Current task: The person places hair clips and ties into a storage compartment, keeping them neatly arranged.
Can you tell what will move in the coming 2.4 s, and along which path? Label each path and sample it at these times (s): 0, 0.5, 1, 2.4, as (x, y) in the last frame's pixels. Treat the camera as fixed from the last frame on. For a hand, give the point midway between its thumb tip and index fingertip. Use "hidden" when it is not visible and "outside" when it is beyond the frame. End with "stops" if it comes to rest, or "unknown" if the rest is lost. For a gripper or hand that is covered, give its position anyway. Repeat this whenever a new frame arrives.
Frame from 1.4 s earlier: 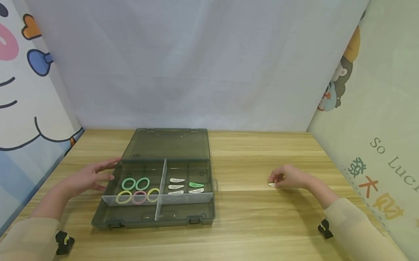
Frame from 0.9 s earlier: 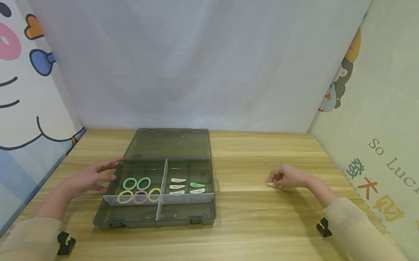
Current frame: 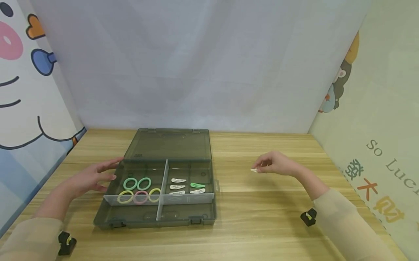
white snap hair clip: (255, 170) (243, 158) (227, 152) (196, 177)
right hand: (249, 168) (238, 156) (222, 151) (192, 175)

